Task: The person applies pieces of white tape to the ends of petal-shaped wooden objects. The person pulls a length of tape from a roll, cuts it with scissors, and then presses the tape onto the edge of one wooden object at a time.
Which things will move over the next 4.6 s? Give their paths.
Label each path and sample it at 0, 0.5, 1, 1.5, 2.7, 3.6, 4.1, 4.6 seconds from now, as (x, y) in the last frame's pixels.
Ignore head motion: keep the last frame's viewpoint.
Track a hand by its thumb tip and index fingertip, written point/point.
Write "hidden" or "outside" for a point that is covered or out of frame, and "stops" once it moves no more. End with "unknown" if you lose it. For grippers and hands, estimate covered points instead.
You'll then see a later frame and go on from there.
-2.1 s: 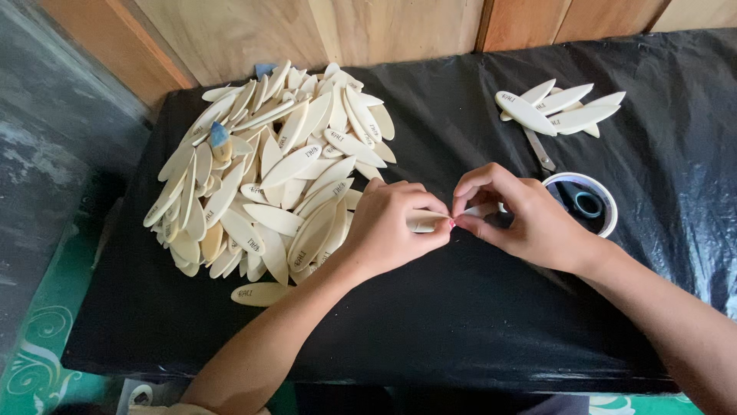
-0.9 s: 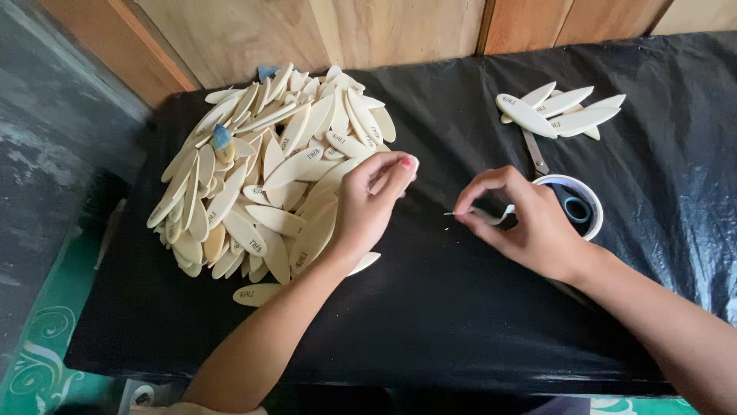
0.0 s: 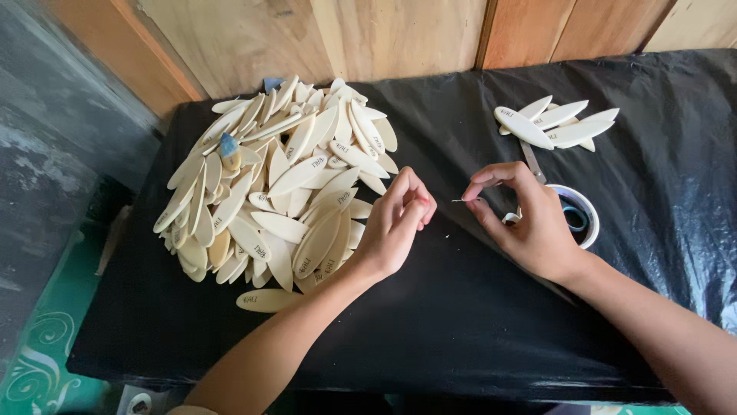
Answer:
petal-shaped wooden piece: (414, 197) (422, 206) (438, 188) (461, 179) (469, 183) stops
left hand: (425, 197)/(424, 209) (421, 187)/(442, 182) (420, 192)/(411, 180) (442, 208)/(454, 184) (455, 217)/(464, 192) (458, 218)/(464, 190) (452, 224)/(461, 193) (453, 223)/(459, 195)
right hand: (473, 207)/(475, 179) (477, 202)/(485, 166) (475, 200)/(483, 164) (472, 207)/(476, 169) (463, 221)/(462, 189) (460, 221)/(459, 192) (461, 223)/(459, 195) (460, 227)/(460, 199)

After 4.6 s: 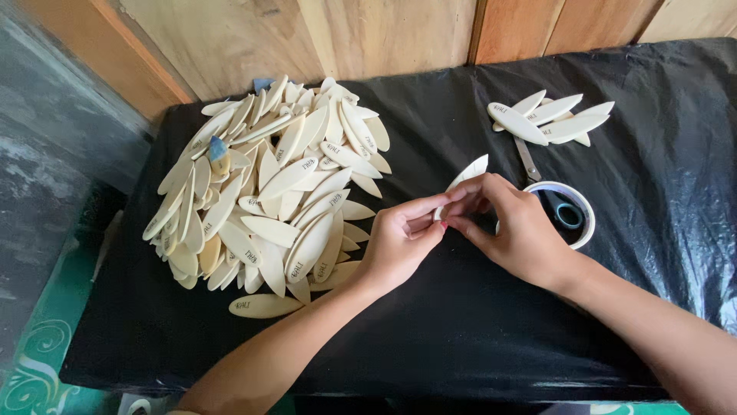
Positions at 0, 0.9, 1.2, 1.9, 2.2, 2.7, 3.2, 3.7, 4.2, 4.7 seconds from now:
left hand: (447, 223)/(452, 194) (451, 222)/(459, 193) (449, 223)/(458, 193) (451, 225)/(458, 197) (438, 216)/(445, 194) (446, 216)/(446, 198) (447, 219)/(447, 202) (447, 219)/(447, 202) (449, 222)/(448, 207) (440, 216)/(442, 212)
right hand: (454, 228)/(453, 199) (454, 218)/(464, 183) (453, 222)/(464, 186) (457, 221)/(474, 189) (457, 224)/(461, 205) (459, 217)/(463, 210) (462, 212)/(466, 207) (458, 213)/(466, 205) (456, 216)/(474, 168) (460, 212)/(466, 167)

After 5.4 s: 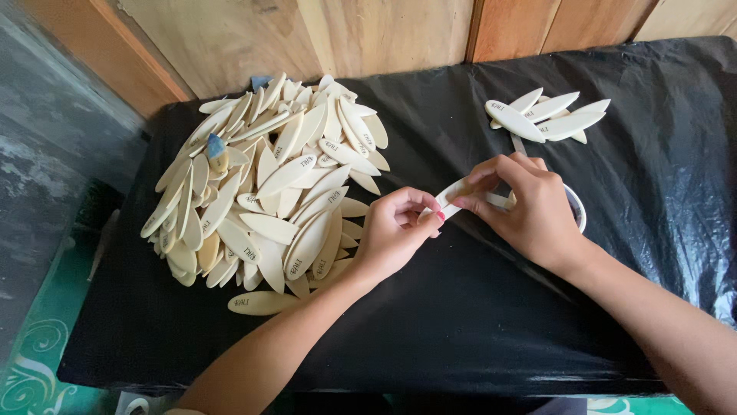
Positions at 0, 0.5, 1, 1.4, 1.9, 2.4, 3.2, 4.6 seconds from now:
roll of white tape: (549, 210) (549, 210) (549, 210) (549, 210) (549, 210) (549, 210) (549, 210) (544, 193)
left hand: (439, 218)/(439, 211) (438, 221)/(439, 209) (430, 212)/(436, 194) (425, 206)/(431, 190) (438, 211)/(441, 193) (439, 212)/(440, 197) (436, 214)/(434, 203) (432, 208)/(438, 195)
right hand: (456, 206)/(471, 184) (451, 209)/(471, 188) (451, 219)/(451, 205) (456, 212)/(453, 203) (455, 208)/(465, 204) (451, 208)/(466, 203) (453, 216)/(465, 182) (470, 207)/(469, 200)

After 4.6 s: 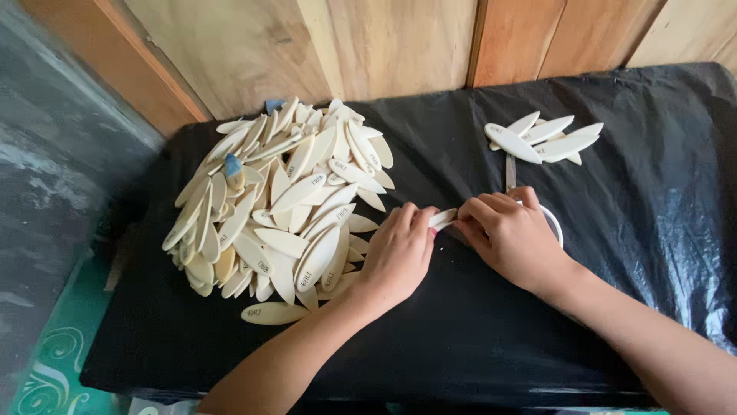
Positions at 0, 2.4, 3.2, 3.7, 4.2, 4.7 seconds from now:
petal-shaped wooden piece: (440, 220) (421, 242) (430, 225) (428, 228) stops
roll of white tape: (530, 227) (535, 232) (535, 241) (520, 232) (514, 220) (514, 221)
left hand: (430, 229)/(435, 217) (289, 346)/(294, 357) (439, 238)/(443, 211) (436, 235)/(448, 210) (442, 239)/(448, 214) (442, 240)/(450, 216)

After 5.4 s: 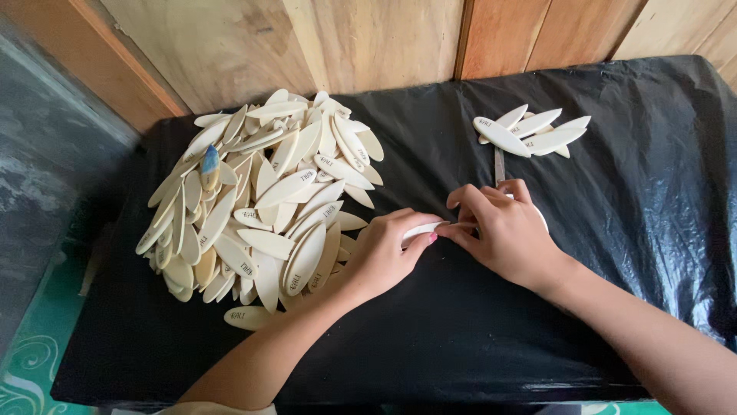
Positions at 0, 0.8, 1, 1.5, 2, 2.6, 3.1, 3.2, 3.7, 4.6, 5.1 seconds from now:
petal-shaped wooden piece: (421, 231) (419, 231) (417, 234) (420, 235) (416, 235) (415, 237) (417, 236) (419, 237) (419, 236) (408, 236) (393, 211)
roll of white tape: (515, 221) hidden hidden hidden hidden (487, 217) (509, 223) (510, 224) (500, 216) (497, 213) (503, 212)
left hand: (433, 233)/(440, 218) (433, 233)/(432, 225) (435, 235)/(431, 227) (437, 239)/(435, 228) (438, 236)/(438, 226) (437, 240)/(437, 231) (436, 236)/(437, 235) (438, 236)/(438, 237) (435, 235)/(432, 238) (432, 227)/(428, 233) (414, 201)/(417, 197)
right hand: (446, 233)/(453, 210) (448, 241)/(450, 232) (448, 241)/(448, 234) (450, 241)/(452, 235) (451, 236)/(452, 233) (446, 238)/(449, 234) (444, 235)/(454, 236) (445, 237)/(453, 239) (442, 233)/(447, 233) (437, 233)/(437, 230) (454, 200)/(466, 196)

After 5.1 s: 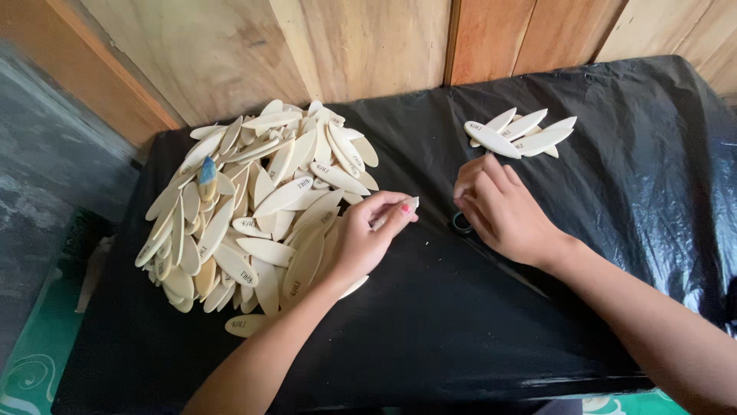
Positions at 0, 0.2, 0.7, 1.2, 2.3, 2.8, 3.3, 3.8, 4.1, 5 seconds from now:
petal-shaped wooden piece: (391, 214) (395, 216) (376, 227) (349, 142) (511, 131) stops
roll of white tape: (499, 212) (501, 212) (488, 213) (398, 238) (491, 229) (479, 219) (487, 209) (555, 129) (560, 173) (529, 212)
left hand: (411, 205)/(414, 200) (416, 211)/(420, 206) (403, 214)/(399, 223) (377, 138)/(392, 130) (439, 220)/(438, 201) (424, 199)/(422, 191) (436, 201)/(429, 194) (448, 219)/(427, 245) (429, 203)/(420, 220) (398, 201)/(399, 202)
right hand: (450, 202)/(462, 198) (445, 212)/(462, 210) (422, 232)/(429, 227) (339, 269)/(343, 264) (462, 216)/(443, 212) (466, 202)/(448, 196) (474, 180)/(472, 175) (576, 136)/(573, 123) (582, 170)/(580, 138) (520, 191)/(520, 174)

